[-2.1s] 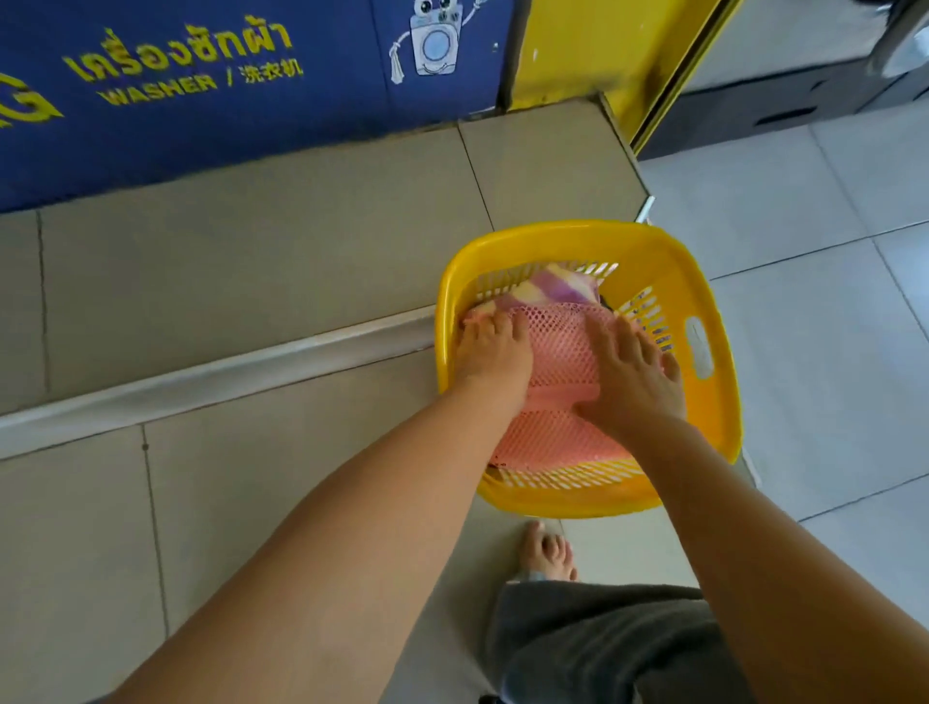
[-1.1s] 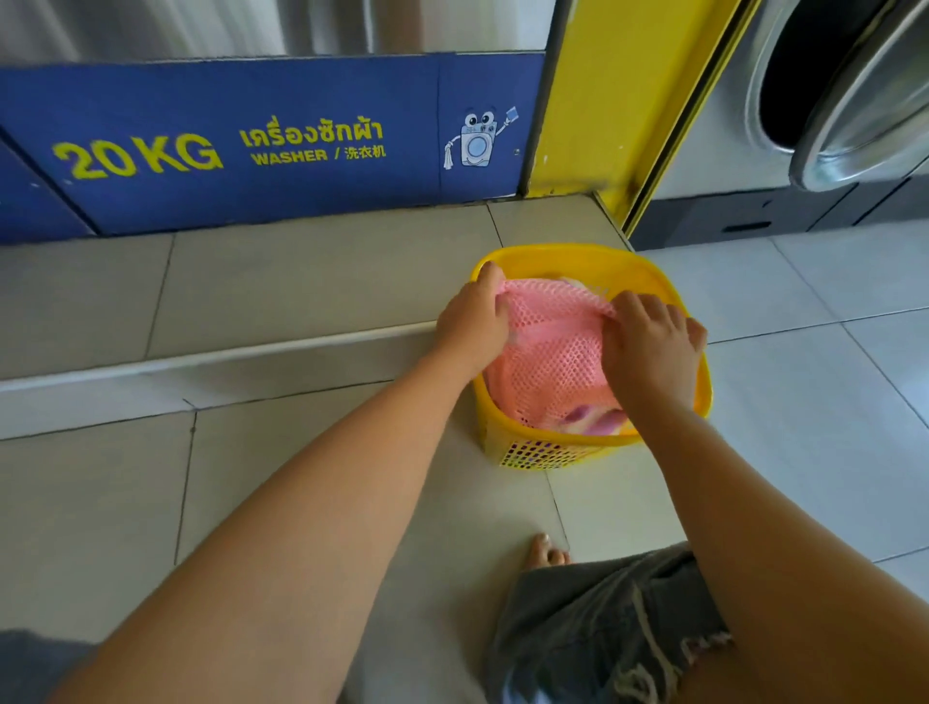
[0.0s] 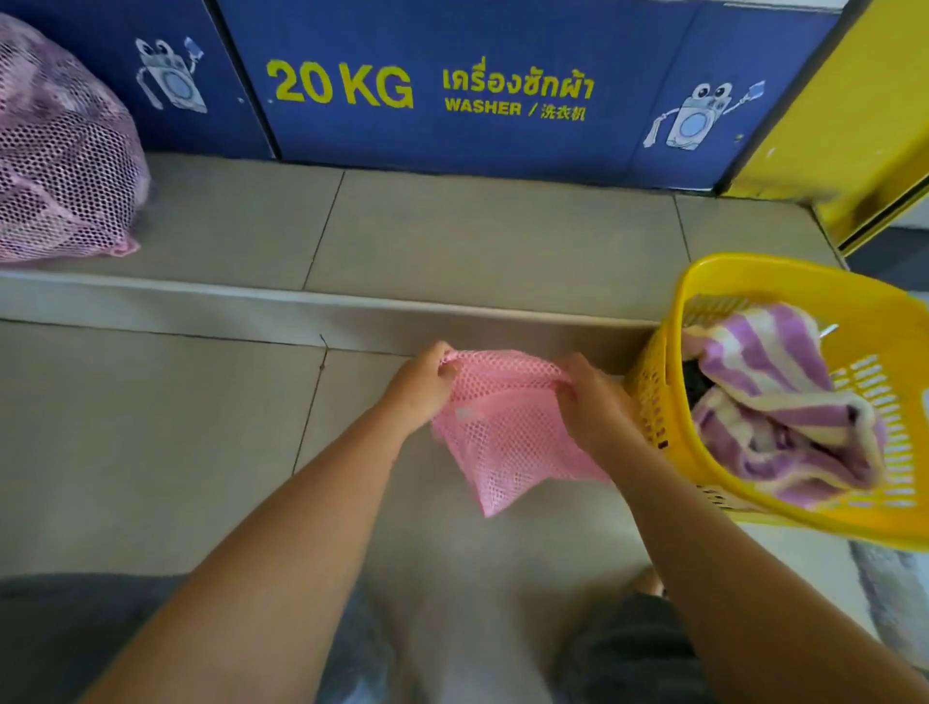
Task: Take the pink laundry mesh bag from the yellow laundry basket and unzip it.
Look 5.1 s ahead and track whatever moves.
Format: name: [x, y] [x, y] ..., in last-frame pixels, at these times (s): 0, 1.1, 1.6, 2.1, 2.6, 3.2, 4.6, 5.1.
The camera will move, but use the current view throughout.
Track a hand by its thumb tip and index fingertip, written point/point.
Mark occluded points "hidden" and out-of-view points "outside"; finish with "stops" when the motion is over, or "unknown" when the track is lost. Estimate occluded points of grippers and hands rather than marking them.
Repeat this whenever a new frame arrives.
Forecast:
pink mesh laundry bag: [508, 424] [497, 421] [464, 416] [479, 435] [460, 412] [457, 421] [482, 505] [484, 512]
left hand: [453, 359]/[454, 364] [483, 401]/[456, 382] [397, 391]/[389, 378] [488, 383]/[488, 383] [398, 372]/[409, 353] [404, 353]/[390, 368] [485, 371]/[487, 383] [514, 393]/[509, 421]
right hand: [559, 384]/[561, 374] [483, 415]/[485, 423] [560, 397]/[557, 402] [517, 392]/[513, 400] [562, 364]/[558, 372] [549, 368]/[546, 390] [487, 424]/[497, 365] [503, 417]/[498, 416]

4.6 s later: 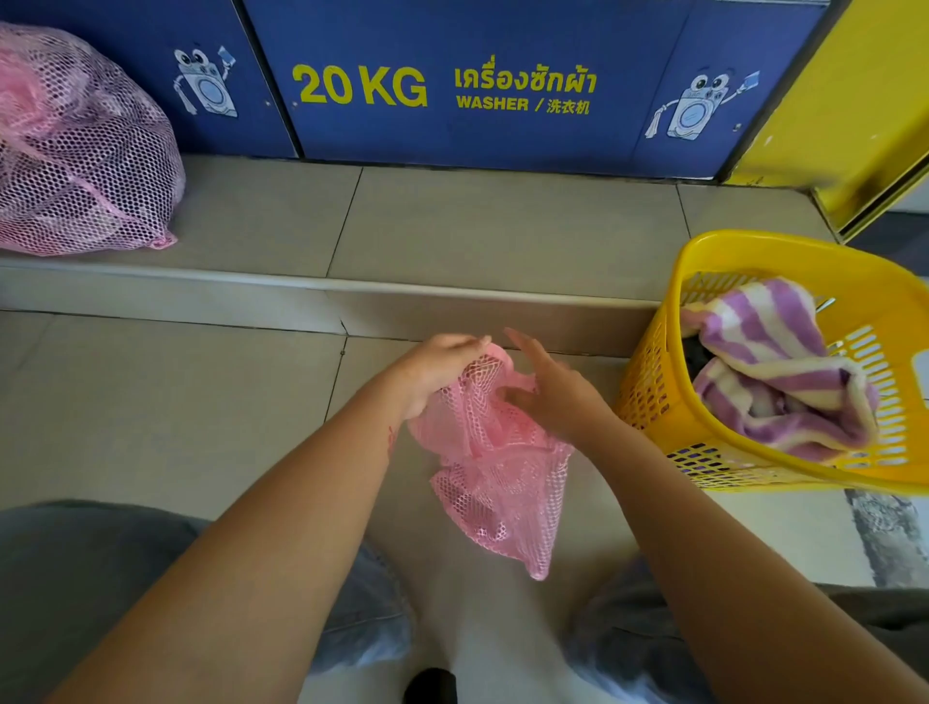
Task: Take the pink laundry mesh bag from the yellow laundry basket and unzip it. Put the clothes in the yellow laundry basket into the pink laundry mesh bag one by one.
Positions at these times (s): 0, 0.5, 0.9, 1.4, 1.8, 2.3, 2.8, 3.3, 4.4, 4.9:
pink mesh laundry bag: [496, 462] [498, 468] [499, 471] [516, 451] [557, 412] [624, 319] [624, 370] [652, 369] [625, 396] [622, 399]
purple and white striped towel: [780, 370] [780, 370] [780, 370] [780, 370] [780, 370] [780, 370] [780, 370] [762, 353] [704, 357] [671, 356]
left hand: [498, 338]/[500, 353] [525, 356]/[521, 384] [484, 418]/[511, 405] [504, 364]/[506, 393] [508, 277]/[525, 258] [552, 123]/[550, 55] [645, 203]/[642, 144] [640, 208]/[638, 155] [668, 171]/[676, 117] [644, 196]/[651, 147]
right hand: [500, 390]/[509, 337] [514, 384]/[510, 384] [516, 382]/[513, 383] [578, 356]/[563, 359] [649, 275]/[632, 271] [816, 327]/[811, 312] [726, 312]/[734, 306] [764, 386]/[842, 338] [623, 372]/[614, 333] [646, 365]/[673, 298]

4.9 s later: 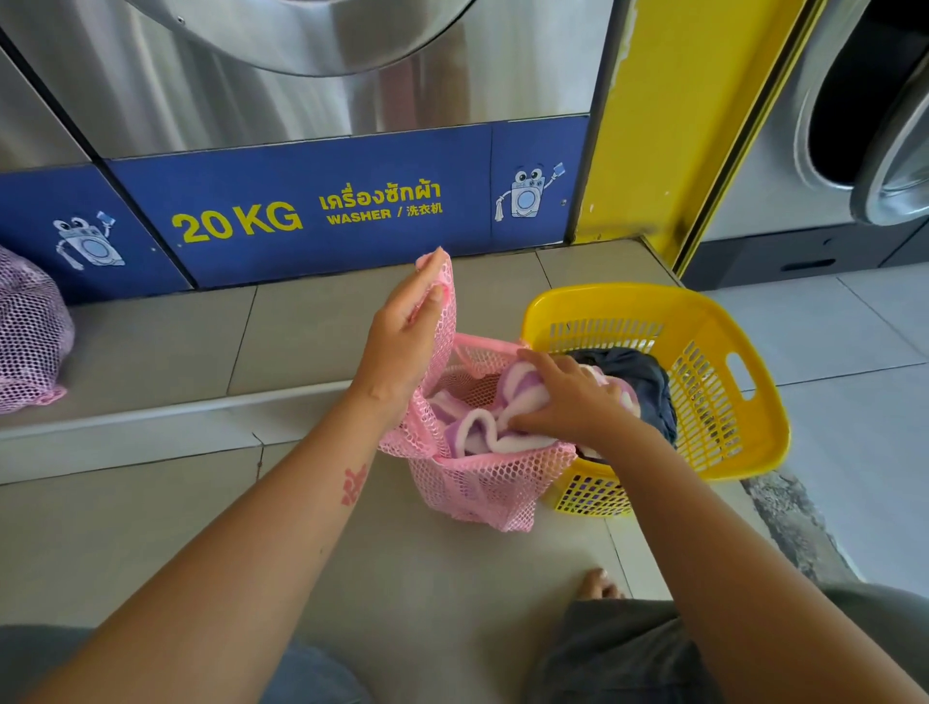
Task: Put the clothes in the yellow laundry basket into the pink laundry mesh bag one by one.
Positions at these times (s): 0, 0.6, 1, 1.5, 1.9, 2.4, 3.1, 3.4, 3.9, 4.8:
pink mesh laundry bag: [472, 457] [489, 451] [492, 452] [469, 455] [459, 439] [446, 439] [448, 442] [444, 442] [440, 438] [440, 449]
dark grey garment: [639, 386] [628, 410] [626, 397] [651, 323] [633, 305] [484, 363] [510, 380] [498, 375] [504, 402] [489, 346]
left hand: [442, 290]/[442, 252] [479, 292]/[478, 262] [475, 293]/[475, 261] [447, 273]/[448, 234] [463, 252]/[467, 214] [444, 235]/[452, 204] [445, 241]/[456, 206] [436, 239]/[443, 206] [434, 235]/[445, 199] [439, 237]/[451, 199]
right hand: [505, 419]/[520, 355] [621, 378]/[672, 379] [633, 377]/[641, 375] [714, 291]/[725, 272] [706, 262]/[712, 261] [509, 340]/[512, 313] [514, 334]/[556, 317] [515, 304]/[510, 305] [522, 381]/[502, 323] [516, 289]/[511, 260]

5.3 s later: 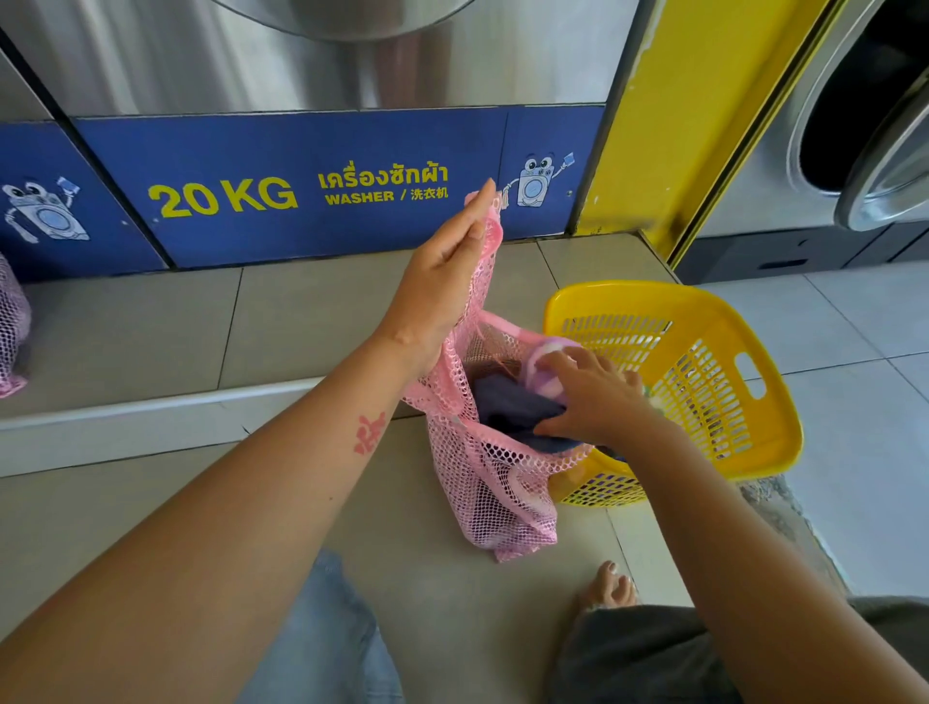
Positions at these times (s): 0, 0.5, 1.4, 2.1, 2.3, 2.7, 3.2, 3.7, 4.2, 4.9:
pink mesh laundry bag: [482, 450] [491, 450] [520, 430] [522, 437] [515, 444] [500, 450] [489, 455] [482, 442] [475, 451] [503, 441]
purple and white striped towel: [547, 366] [570, 393] stops
green and white striped towel: [653, 398] [653, 398] [614, 381] [645, 356] [677, 305] [648, 267] [533, 333] [505, 363] [458, 383] [494, 401]
left hand: [483, 228]/[493, 186] [497, 242]/[505, 203] [523, 250]/[526, 221] [518, 254]/[524, 222] [520, 255]/[525, 222] [518, 265]/[516, 229] [496, 245]/[495, 212] [470, 245]/[474, 214] [466, 237]/[471, 207] [522, 255]/[527, 225]
right hand: [536, 430]/[541, 372] [495, 347]/[489, 356] [618, 392]/[629, 372] [672, 353]/[681, 337] [715, 303]/[737, 275] [710, 247]/[722, 239] [491, 376]/[475, 357] [532, 343]/[556, 309] [459, 427]/[452, 396] [634, 379]/[643, 356]

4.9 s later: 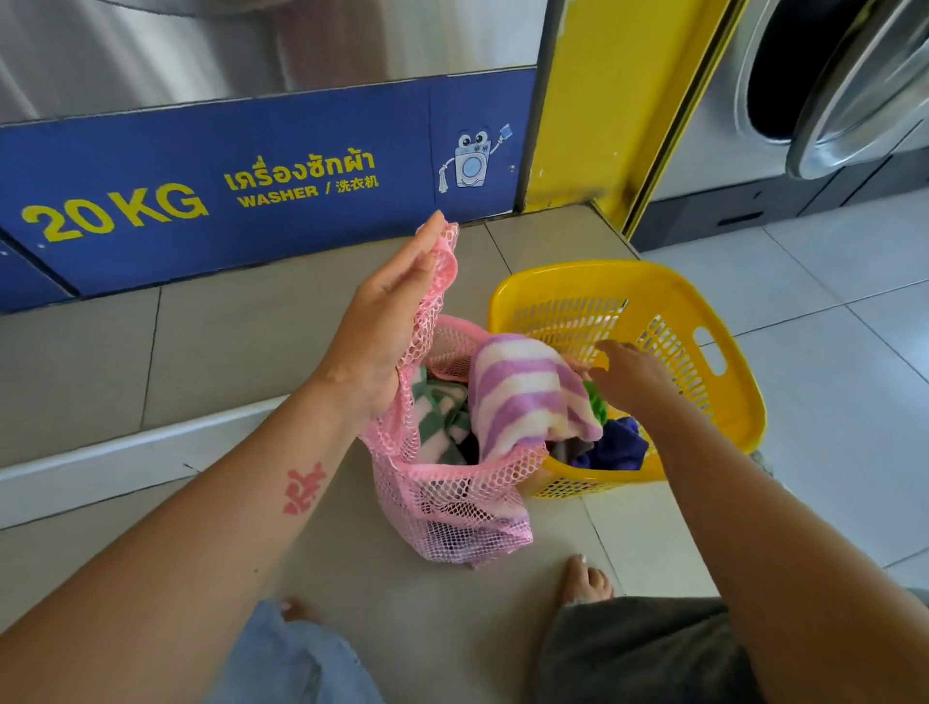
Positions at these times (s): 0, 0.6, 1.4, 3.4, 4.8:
pink mesh laundry bag: [443, 472] [458, 455] [443, 481] [457, 465] [435, 495]
bright green and grey garment: [594, 406] [567, 449] [657, 212] [479, 440] [479, 440]
royal blue garment: [615, 446] [615, 446] [615, 446] [596, 459] [455, 385]
left hand: [440, 260]/[445, 222] [458, 261]/[463, 230] [431, 259]/[435, 221] [466, 272]/[470, 238] [420, 257]/[423, 219]
right hand: [591, 368]/[600, 342] [583, 410]/[581, 401] [718, 216]/[723, 190] [602, 455]/[605, 442] [459, 364]/[452, 315]

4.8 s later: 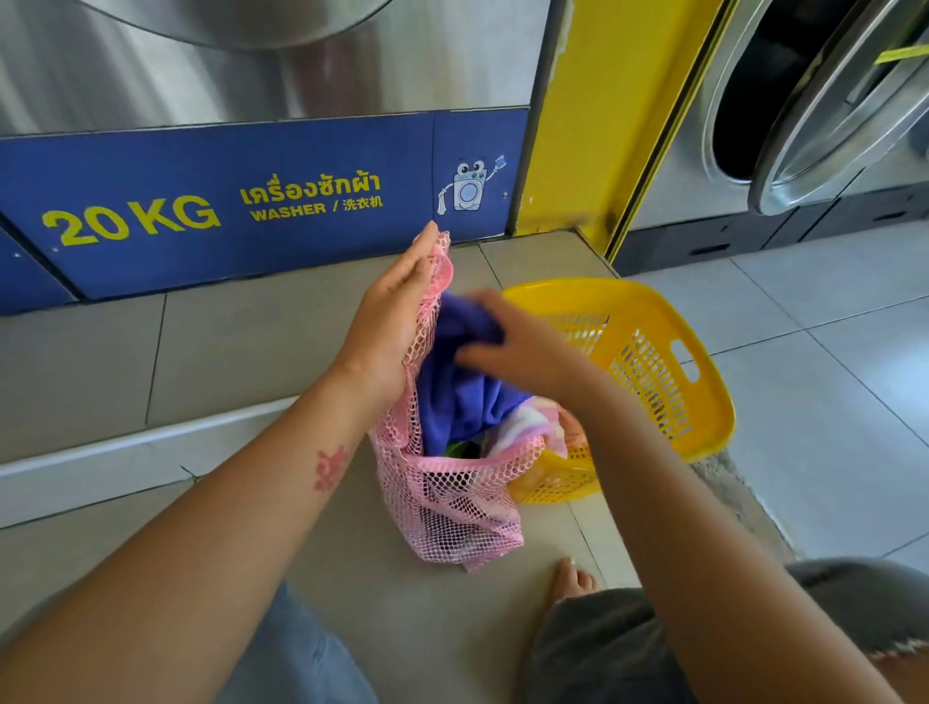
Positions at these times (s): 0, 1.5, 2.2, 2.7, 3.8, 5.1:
pink mesh laundry bag: [443, 476] [426, 464] [464, 456] [467, 431] [464, 483] [441, 478]
royal blue garment: [462, 377] [429, 421] [457, 426] [457, 426] [457, 426] hidden
peach pink garment: [570, 427] [570, 427] [567, 395] [564, 415] [673, 298] [512, 373]
left hand: [436, 261]/[437, 230] [397, 252]/[405, 219] [478, 272]/[485, 245] [474, 288]/[478, 265] [470, 281]/[470, 250] [451, 259]/[452, 225]
right hand: [466, 358]/[459, 316] [414, 412]/[398, 358] [567, 397]/[579, 377] [554, 427]/[541, 381] [752, 281]/[744, 270] [456, 410]/[448, 370]

